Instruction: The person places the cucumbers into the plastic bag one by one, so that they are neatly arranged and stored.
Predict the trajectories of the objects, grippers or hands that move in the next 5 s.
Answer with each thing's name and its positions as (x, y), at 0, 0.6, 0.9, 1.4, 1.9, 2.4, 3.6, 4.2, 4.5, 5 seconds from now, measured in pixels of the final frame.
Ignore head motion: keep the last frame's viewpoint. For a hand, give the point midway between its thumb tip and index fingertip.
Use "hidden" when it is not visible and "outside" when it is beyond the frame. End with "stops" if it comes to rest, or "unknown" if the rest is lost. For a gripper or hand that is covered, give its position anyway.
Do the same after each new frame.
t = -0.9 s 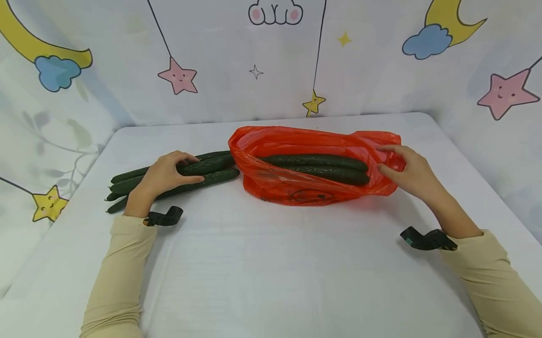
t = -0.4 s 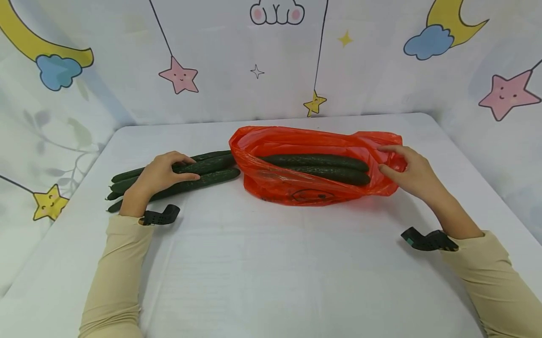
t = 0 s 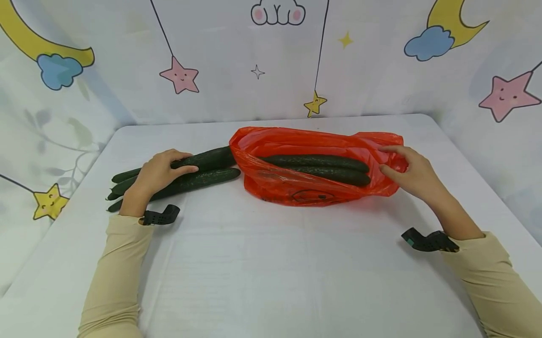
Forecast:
dark green cucumber with tapered tip: (179, 165) (178, 161) (178, 157) (179, 153) (186, 152) (199, 153) (265, 153) (296, 155) (310, 155) (319, 158)
left hand: (194, 163) (194, 158) (194, 155) (194, 151) (204, 150) (216, 153) (279, 157) (311, 160) (324, 161) (333, 162)

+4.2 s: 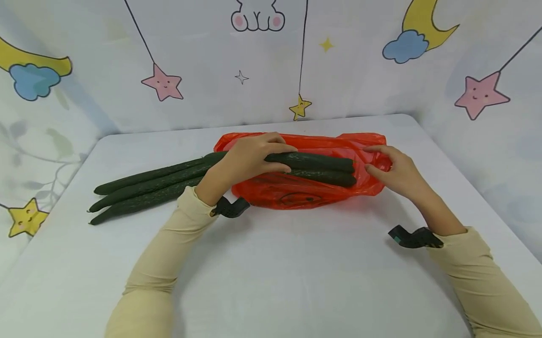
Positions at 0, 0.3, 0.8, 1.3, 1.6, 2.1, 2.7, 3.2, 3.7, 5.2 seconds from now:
dark green cucumber with tapered tip: (279, 159) (294, 158) (303, 161) (297, 163) stops
left hand: (294, 163) (307, 163) (317, 164) (313, 165) (311, 165) (311, 166) (306, 166) (299, 161) (289, 160) (236, 165)

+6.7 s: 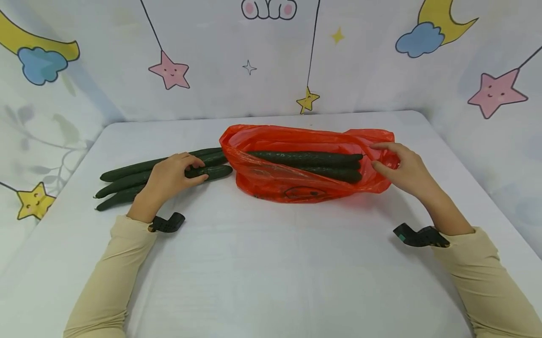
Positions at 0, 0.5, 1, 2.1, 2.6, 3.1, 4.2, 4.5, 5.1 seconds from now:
thick dark green cucumber: (163, 187) (164, 186) (165, 186) (166, 181) (167, 176) (171, 172) (213, 153) (231, 147) (263, 140)
left hand: (204, 173) (203, 177) (203, 177) (203, 174) (203, 172) (207, 172) (252, 155) (269, 151) (302, 145)

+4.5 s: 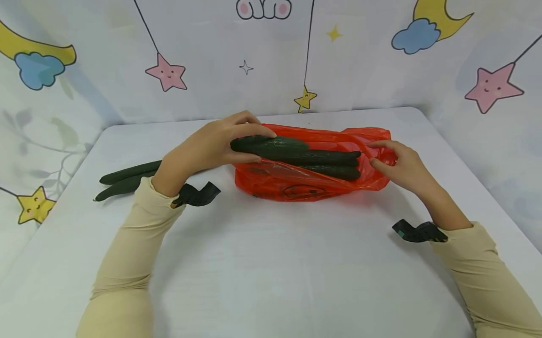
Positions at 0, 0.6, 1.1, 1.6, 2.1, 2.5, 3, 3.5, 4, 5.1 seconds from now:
thick dark green cucumber: (228, 147) (259, 140) (281, 138) (297, 131) (309, 135) (311, 140) (309, 141) (310, 143) (306, 142) (303, 143)
left hand: (266, 150) (299, 144) (322, 145) (338, 140) (349, 145) (348, 148) (345, 145) (346, 146) (338, 142) (329, 145)

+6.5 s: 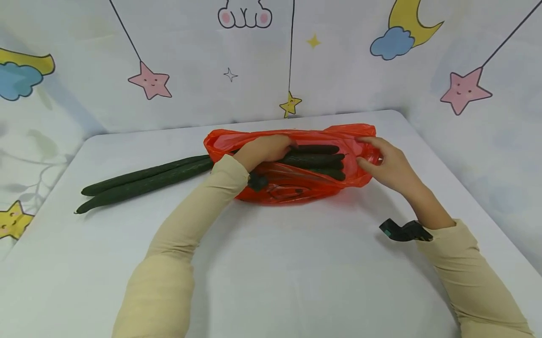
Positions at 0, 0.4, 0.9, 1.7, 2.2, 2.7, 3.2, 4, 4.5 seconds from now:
left hand: (297, 149) (293, 151) (280, 154) (258, 151) (231, 148) (202, 150) (194, 165) (189, 171) (187, 167)

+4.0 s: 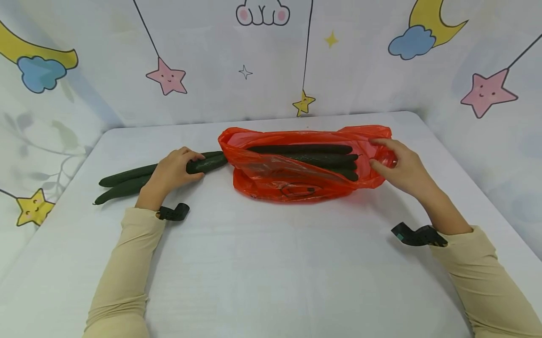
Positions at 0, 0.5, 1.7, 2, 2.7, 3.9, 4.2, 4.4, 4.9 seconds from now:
long cucumber with curved end: (161, 177) (161, 173) (160, 163) (161, 159) (171, 156) (231, 147) (248, 143) (262, 142) (295, 146)
left hand: (203, 167) (201, 163) (198, 149) (199, 146) (212, 142) (276, 143) (293, 142) (306, 143) (337, 152)

